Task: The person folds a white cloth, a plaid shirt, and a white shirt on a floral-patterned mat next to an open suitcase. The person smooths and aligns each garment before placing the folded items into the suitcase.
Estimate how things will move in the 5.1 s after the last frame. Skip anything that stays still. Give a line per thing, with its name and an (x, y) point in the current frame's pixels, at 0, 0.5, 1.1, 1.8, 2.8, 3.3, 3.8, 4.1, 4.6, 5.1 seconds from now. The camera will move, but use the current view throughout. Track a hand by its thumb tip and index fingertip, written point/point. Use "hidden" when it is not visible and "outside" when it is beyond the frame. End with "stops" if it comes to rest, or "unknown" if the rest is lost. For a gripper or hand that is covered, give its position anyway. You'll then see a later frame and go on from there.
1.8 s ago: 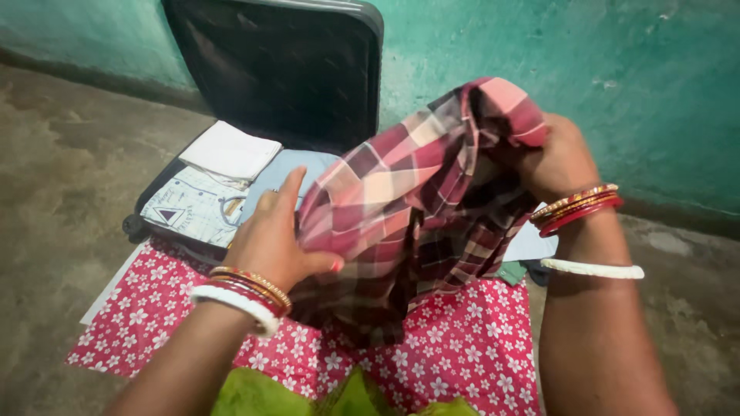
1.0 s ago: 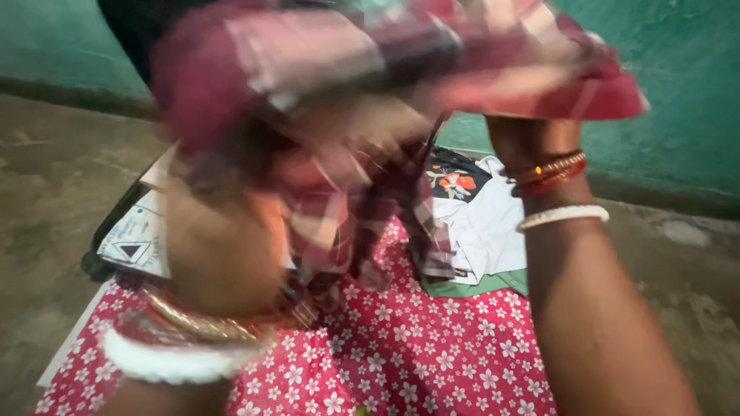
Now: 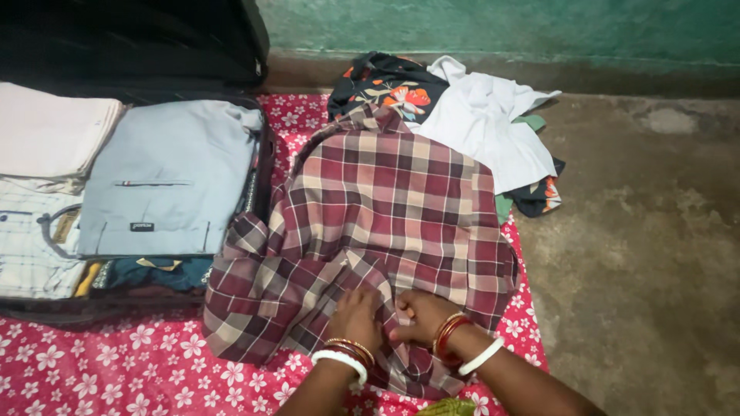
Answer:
maroon plaid shirt: (376, 243) (391, 250) (399, 249) (393, 242) (393, 242) (418, 252) (418, 261) (420, 260) (426, 252) (415, 227)
left hand: (378, 322)/(376, 291) (326, 305)/(335, 271) (382, 309)/(386, 290) (315, 299)/(264, 285) (300, 297)/(278, 283) (314, 323)/(314, 307) (299, 290)/(274, 282) (323, 279)/(300, 238) (306, 245)/(311, 235) (321, 232)/(319, 205)
right hand: (396, 333)/(400, 307) (481, 316)/(481, 311) (400, 305)/(392, 292) (381, 343)/(367, 300) (426, 325)/(408, 319) (483, 335)/(473, 307) (443, 283)/(444, 267) (391, 279)/(381, 262) (396, 256)/(391, 231) (432, 226)/(429, 208)

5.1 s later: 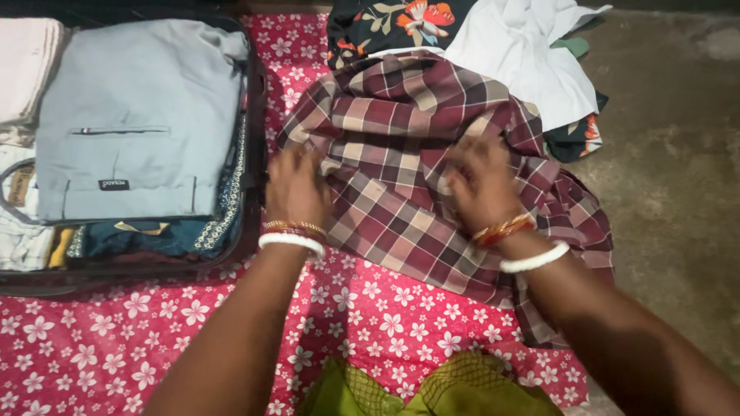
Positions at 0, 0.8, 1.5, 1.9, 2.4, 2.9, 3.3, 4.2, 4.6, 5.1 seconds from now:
maroon plaid shirt: (434, 179) (426, 210) (433, 203) (431, 204) (430, 198) (432, 203) (433, 191) (423, 202) (432, 220) (441, 224)
left hand: (322, 187)/(319, 154) (363, 325)/(352, 322) (333, 299)/(329, 277) (285, 241)/(281, 226) (294, 288)/(281, 287) (287, 281)/(287, 276) (267, 244)/(251, 211) (329, 246)/(326, 232) (395, 199)/(423, 143) (369, 262)/(364, 244)
right hand: (453, 177)/(451, 156) (454, 311)/(449, 312) (452, 249)/(450, 223) (477, 274)/(462, 248) (482, 251)/(479, 227) (463, 307)/(452, 276) (506, 249)/(486, 238) (419, 194)/(407, 153) (440, 213)/(423, 192) (438, 198)/(434, 168)

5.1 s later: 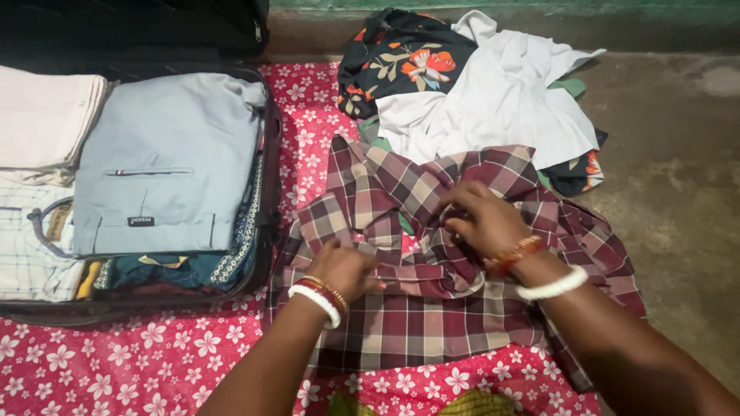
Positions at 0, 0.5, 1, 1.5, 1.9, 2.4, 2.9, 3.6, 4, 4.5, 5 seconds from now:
maroon plaid shirt: (451, 254) (445, 256) (442, 213) (451, 215) (452, 216) (459, 221) (468, 222) (463, 223) stops
left hand: (382, 291)/(378, 274) (364, 322)/(370, 310) (310, 141)/(289, 90) (362, 326)/(359, 276) (368, 376)/(372, 318) (402, 370)/(404, 359) (355, 337)/(335, 276) (355, 308)/(350, 277) (338, 325)/(339, 319) (322, 323)/(312, 283) (354, 382)/(362, 357)
right hand: (448, 230)/(443, 201) (426, 229)/(422, 174) (602, 103)/(622, 92) (450, 283)/(442, 267) (470, 290)/(467, 281) (527, 310)/(532, 304) (442, 262)/(435, 221) (436, 284)/(428, 259) (470, 316)/(462, 291) (460, 287)/(458, 271) (464, 316)/(456, 299)

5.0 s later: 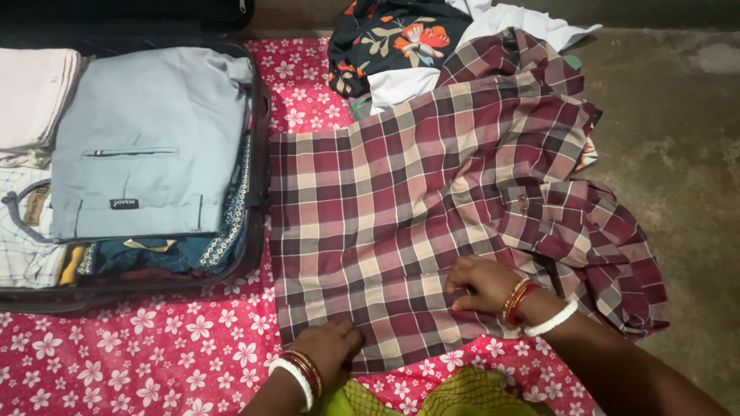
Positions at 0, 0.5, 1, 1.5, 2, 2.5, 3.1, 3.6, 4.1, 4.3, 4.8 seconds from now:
maroon plaid shirt: (451, 214) (447, 212) (445, 213) (445, 216) (434, 194) (419, 197) (435, 203) (440, 207) (438, 215) (435, 217) (433, 196)
left hand: (346, 374)/(354, 348) (296, 360)/(311, 340) (354, 337)/(354, 320) (363, 236)/(358, 230) (316, 143)/(325, 111) (281, 116)/(286, 106) (295, 218)/(302, 195) (314, 245)/(298, 217) (306, 200)/(325, 171) (288, 183)/(287, 179) (288, 135)/(289, 116)
right hand: (457, 305)/(448, 287) (438, 312)/(432, 299) (470, 282)/(465, 272) (447, 211)/(446, 208) (424, 125)/(425, 91) (471, 128)/(473, 116) (492, 182)/(489, 170) (466, 188)/(470, 180) (440, 174)/(447, 158) (470, 160)/(479, 155) (482, 136)/(493, 127)

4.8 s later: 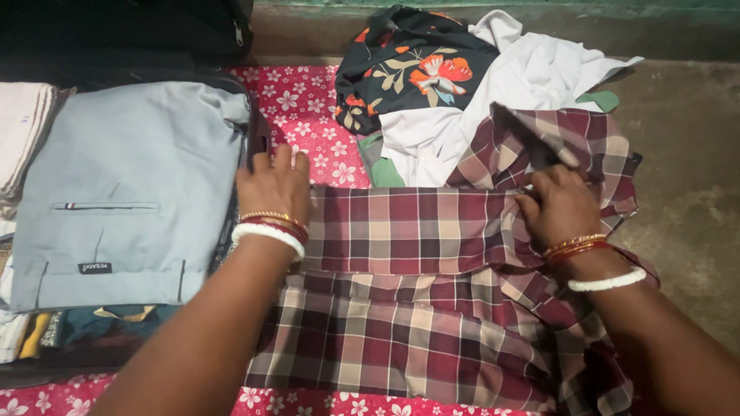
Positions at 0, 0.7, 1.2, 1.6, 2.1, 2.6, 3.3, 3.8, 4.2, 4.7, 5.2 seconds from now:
maroon plaid shirt: (457, 266) (458, 267) (456, 266) (462, 266) (465, 277) (476, 274) (476, 277) (474, 305) (471, 298) (487, 295) (492, 297)
left hand: (294, 193)/(295, 171) (332, 336)/(311, 291) (330, 289)/(329, 258) (312, 212)/(321, 205) (377, 337)/(373, 282) (360, 365)/(351, 307) (326, 380)/(352, 351) (350, 340)/(350, 321) (318, 240)/(330, 210) (341, 252)/(330, 206) (320, 223)/(324, 186)
right hand: (515, 197)/(528, 187) (383, 245)/(379, 235) (347, 213)/(351, 185) (359, 224)/(354, 200) (408, 302)/(398, 286) (482, 391)/(467, 358) (492, 387)/(462, 372) (488, 335)/(470, 333) (509, 245)/(504, 214) (542, 250)/(544, 227) (486, 317)/(464, 280)

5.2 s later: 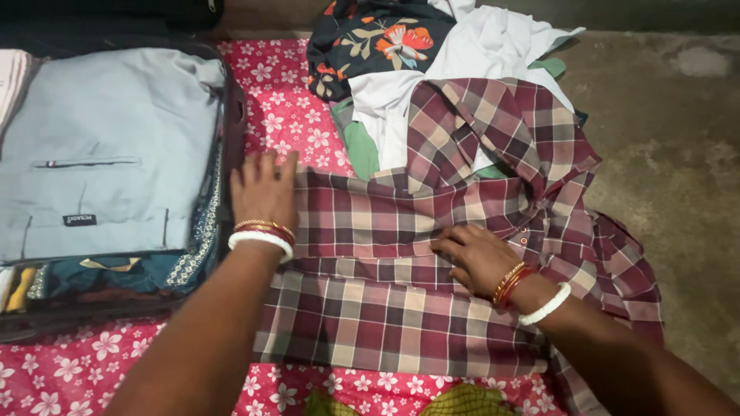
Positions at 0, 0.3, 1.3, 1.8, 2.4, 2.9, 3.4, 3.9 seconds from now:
maroon plaid shirt: (457, 254) (457, 255) (452, 269) (450, 268) (459, 266) (463, 263) (464, 275) (460, 282)
left hand: (289, 191)/(292, 154) (352, 276)/(356, 239) (332, 258)/(326, 238) (327, 209)/(335, 197) (424, 198)/(420, 184) (451, 192)/(432, 180) (447, 152)/(446, 136) (407, 305)/(415, 302)
right hand: (452, 275)/(431, 243) (462, 251)/(451, 233) (455, 248)/(453, 236) (459, 214)/(464, 204) (476, 194)/(481, 163) (480, 184)/(482, 155) (489, 260)/(476, 257) (513, 230)/(501, 226)

